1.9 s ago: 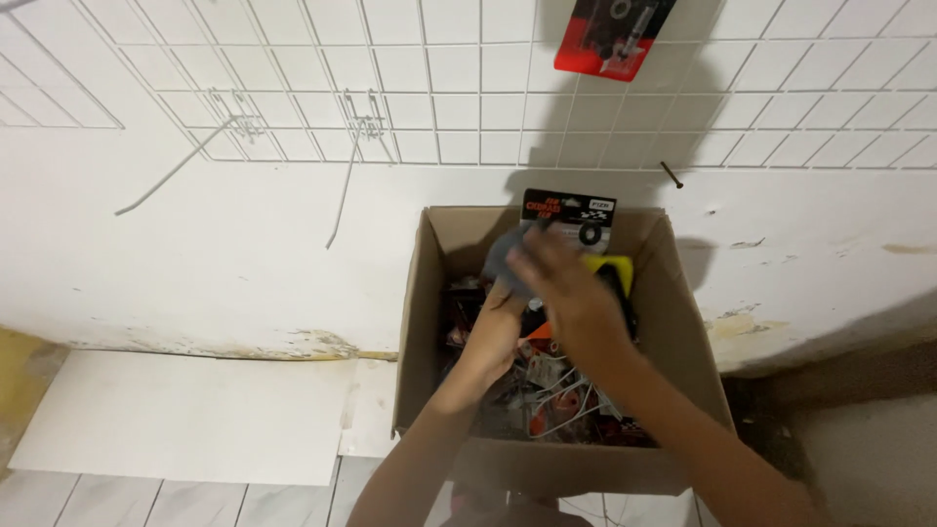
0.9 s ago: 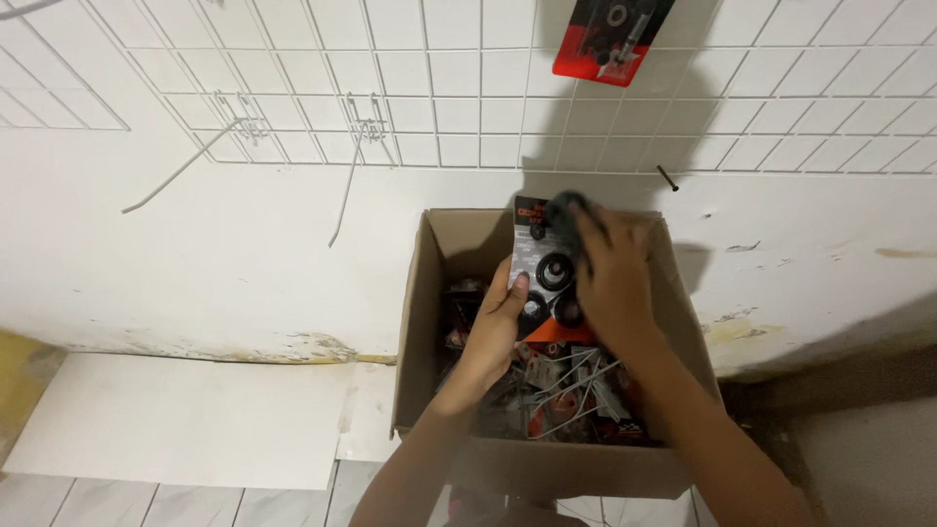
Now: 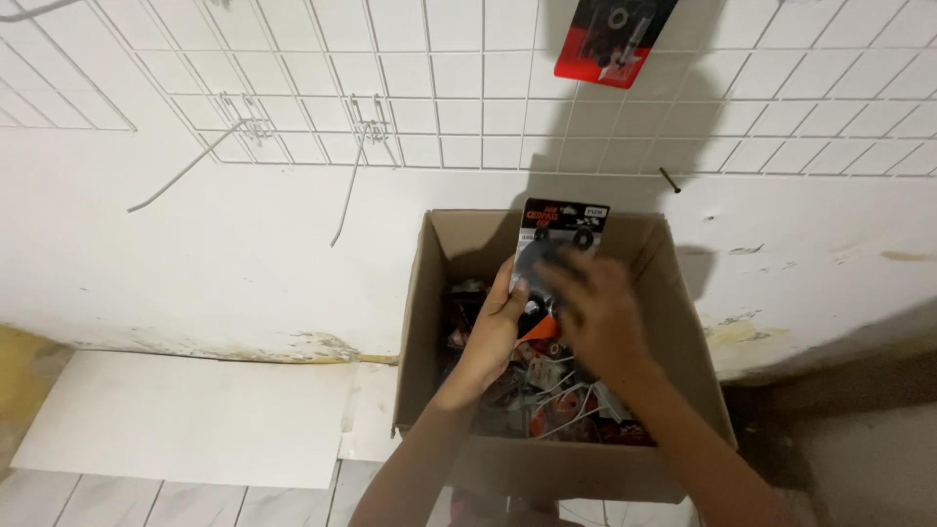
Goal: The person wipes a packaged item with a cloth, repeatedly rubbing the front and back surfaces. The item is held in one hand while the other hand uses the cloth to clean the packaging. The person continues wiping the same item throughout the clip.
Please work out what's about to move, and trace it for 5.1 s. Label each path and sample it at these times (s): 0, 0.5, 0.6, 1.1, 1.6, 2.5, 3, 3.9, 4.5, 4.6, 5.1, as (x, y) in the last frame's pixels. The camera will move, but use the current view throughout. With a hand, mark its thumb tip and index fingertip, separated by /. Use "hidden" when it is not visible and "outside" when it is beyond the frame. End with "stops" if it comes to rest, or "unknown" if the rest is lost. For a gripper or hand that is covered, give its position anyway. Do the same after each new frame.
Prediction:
black and orange blister pack of oil seals: (558, 269) (560, 282) (565, 285) (532, 265) (525, 263) (548, 232) (532, 241) (557, 253) (562, 266) stops
dark gray and yellow cloth: (548, 268) (595, 230) (586, 232) (533, 306) (554, 317) (550, 316) (587, 304) (537, 273) (587, 229) (548, 260) (536, 252)
left hand: (526, 275)/(524, 242) (534, 291)/(531, 252) (542, 295)/(538, 256) (497, 275)/(496, 242) (496, 280)/(502, 250) (509, 255)/(536, 259) (498, 261)/(521, 247) (537, 261)/(521, 247) (542, 275)/(528, 243) (534, 281)/(520, 246) (543, 274)/(514, 246)
right hand: (566, 305)/(542, 266) (609, 267)/(601, 210) (593, 272)/(590, 216) (552, 347)/(522, 292) (560, 357)/(548, 300) (566, 359)/(533, 313) (604, 343)/(577, 290) (548, 299)/(521, 267) (594, 253)/(574, 214) (558, 293)/(535, 264) (554, 273)/(525, 253)

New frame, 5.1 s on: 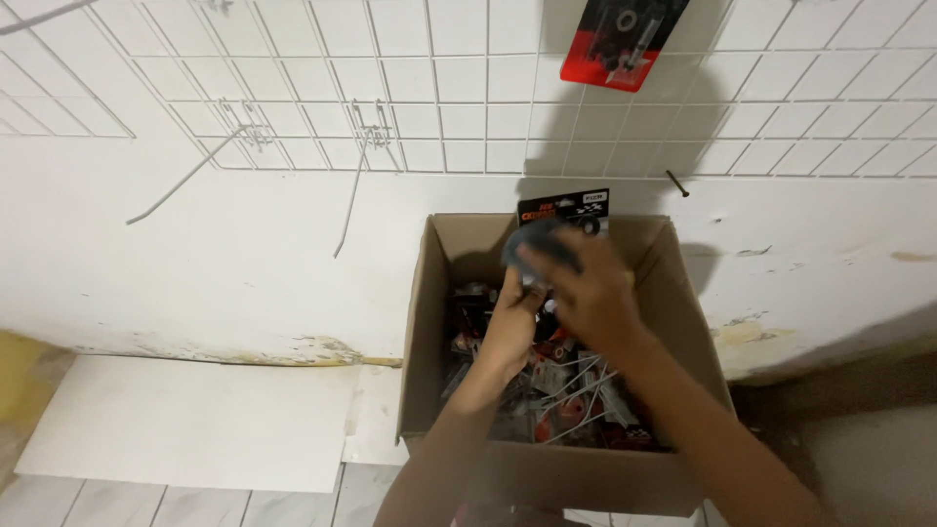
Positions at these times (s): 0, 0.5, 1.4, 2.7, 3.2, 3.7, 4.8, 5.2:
black and orange blister pack of oil seals: (564, 261) (558, 268) (550, 257) (565, 275) (534, 248) (547, 255) (544, 247) (554, 252)
dark gray and yellow cloth: (540, 250) (577, 223) (552, 311) (594, 220) (578, 259) (591, 267) (572, 244) (550, 250)
left hand: (548, 273)/(518, 245) (538, 278)/(527, 231) (513, 261)/(519, 238) (541, 277)/(544, 245) (510, 261)/(498, 226) (519, 262)/(511, 229) (510, 241)/(497, 225) (514, 252)/(522, 230)
right hand: (558, 272)/(530, 251) (584, 240)/(564, 199) (566, 343)/(539, 319) (596, 248)/(586, 202) (587, 283)/(569, 245) (605, 295)/(590, 258) (573, 269)/(565, 224) (551, 265)/(532, 223)

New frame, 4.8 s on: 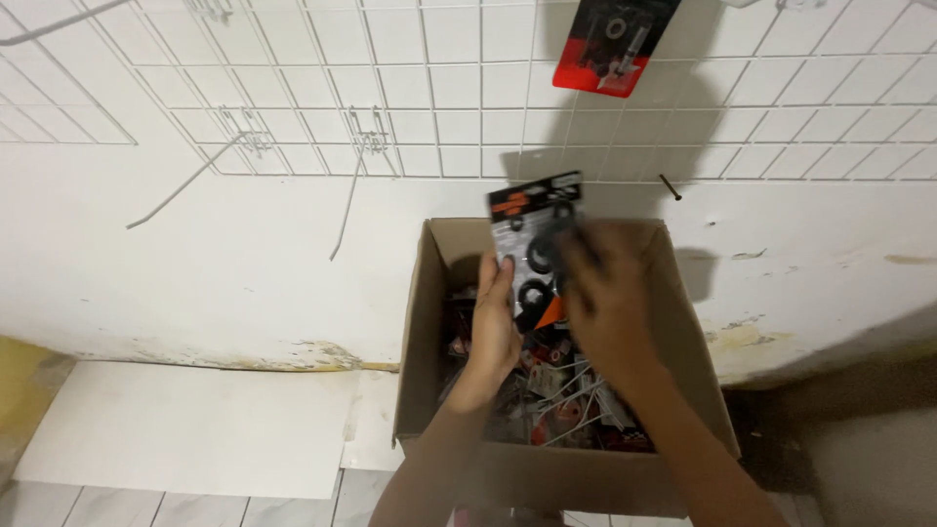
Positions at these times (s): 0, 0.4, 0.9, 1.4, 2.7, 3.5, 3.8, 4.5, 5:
black and orange blister pack of oil seals: (540, 253) (551, 258) (534, 256) (556, 264) (567, 307) (562, 311) (556, 301) (555, 305) (556, 309)
dark gray and yellow cloth: (568, 250) (546, 256) (531, 292) (561, 248) (590, 250) (578, 256) (596, 246) (579, 255) (600, 253)
left hand: (507, 247)/(495, 231) (510, 258)/(519, 236) (495, 253)/(489, 237) (517, 266)/(528, 242) (553, 297)/(557, 266) (551, 301)/(555, 274) (545, 289)/(544, 258) (540, 296)/(537, 263) (542, 299)/(541, 266)
right hand: (569, 275)/(560, 230) (548, 271)/(528, 230) (543, 319)/(515, 293) (583, 265)/(555, 252) (589, 283)/(583, 237) (584, 294)/(566, 250) (608, 276)/(582, 234) (592, 290)/(565, 256) (601, 284)/(576, 246)

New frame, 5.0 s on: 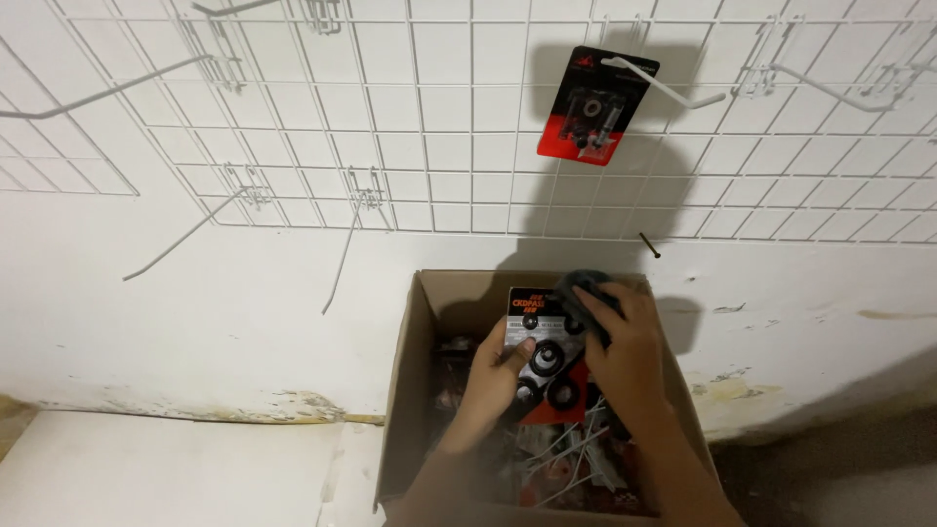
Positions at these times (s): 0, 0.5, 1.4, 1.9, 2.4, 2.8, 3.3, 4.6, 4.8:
black and orange blister pack of oil seals: (546, 356) (539, 342) (520, 323) (517, 322) (522, 322) (517, 318) (518, 323) (524, 325) (538, 324)
dark gray and yellow cloth: (587, 302) (539, 325) (566, 335) (576, 345) (563, 356) (580, 402) (539, 379) (634, 359) (546, 354)
left hand: (533, 345)/(531, 313) (494, 318)/(523, 306) (477, 301)/(491, 287) (462, 308)/(489, 296) (475, 311)/(501, 302) (489, 316)/(504, 304) (491, 317)/(514, 317) (494, 319)/(514, 317) (514, 319)/(538, 322)
right hand: (589, 331)/(565, 294) (554, 369)/(526, 336) (589, 358)/(563, 328) (581, 386)/(565, 336) (575, 394)/(555, 349) (574, 390)/(559, 355) (552, 414)/(527, 372) (633, 378)/(620, 331) (555, 402)/(520, 352)

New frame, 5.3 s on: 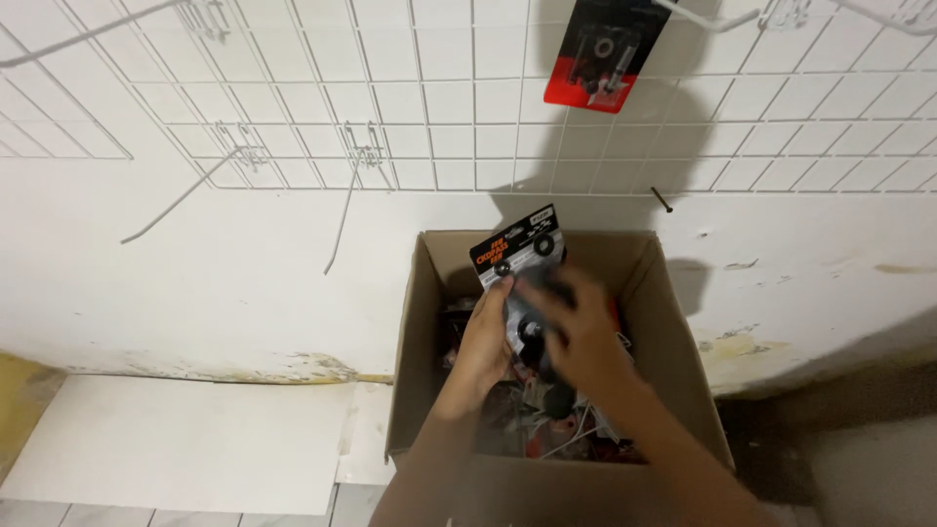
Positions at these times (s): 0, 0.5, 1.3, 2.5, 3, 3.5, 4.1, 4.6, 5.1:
black and orange blister pack of oil seals: (531, 285) (548, 299) (547, 308) (518, 294) (527, 294) (525, 289) (538, 296) (522, 284) (524, 281)
dark gray and yellow cloth: (539, 303) (567, 265) (568, 255) (568, 308) (568, 306) (528, 333) (529, 290) (555, 331) (538, 354)
left hand: (511, 264)/(502, 276) (532, 252)/(521, 267) (524, 259)/(518, 261) (458, 261)/(481, 249) (475, 253)/(485, 242) (468, 274)/(516, 262) (490, 259)/(533, 286) (454, 270)/(511, 255) (459, 270)/(508, 257)
right hand: (552, 325)/(522, 286) (569, 290)/(563, 237) (562, 292)/(556, 247) (580, 333)/(558, 303) (575, 340)/(555, 312) (545, 370)/(523, 340) (531, 297)/(510, 273) (564, 374)/(547, 339) (538, 397)/(526, 356)

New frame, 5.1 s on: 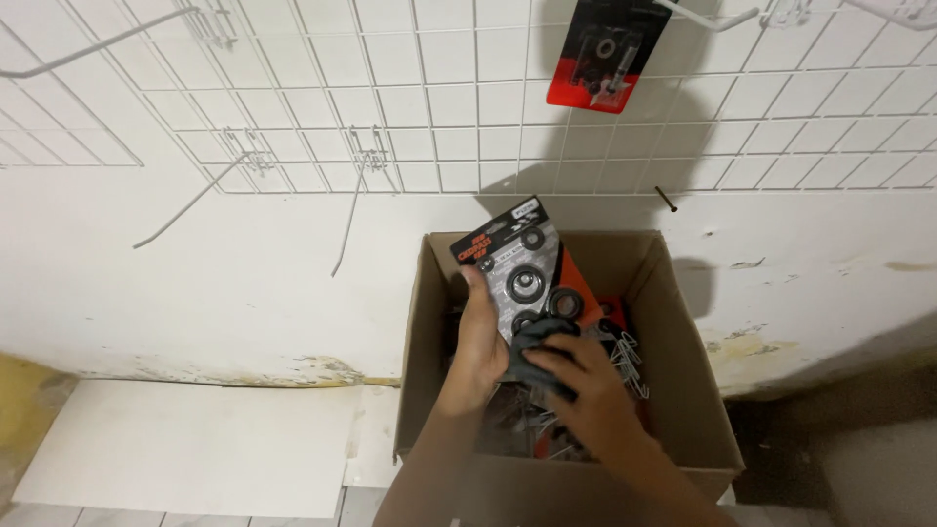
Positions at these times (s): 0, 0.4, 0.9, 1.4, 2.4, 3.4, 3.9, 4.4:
black and orange blister pack of oil seals: (526, 281) (534, 288) (544, 304) (548, 309) (547, 311) (532, 304) (519, 289) (490, 282)
dark gray and yellow cloth: (540, 354) (557, 322) (585, 274) (537, 284) (578, 258) (528, 298) (575, 314) (569, 351)
left hand: (461, 271)/(510, 258) (518, 268)/(525, 279) (532, 284)/(542, 284) (540, 303)/(549, 299) (537, 293)/(547, 289) (491, 257)/(525, 269) (452, 261)/(493, 261) (443, 269)/(429, 249)
right hand: (541, 397)/(529, 356) (559, 342)/(547, 312) (590, 290)/(574, 260) (542, 314)/(522, 284) (582, 285)/(567, 249) (541, 334)/(509, 322) (589, 343)/(571, 313) (571, 340)/(569, 310)

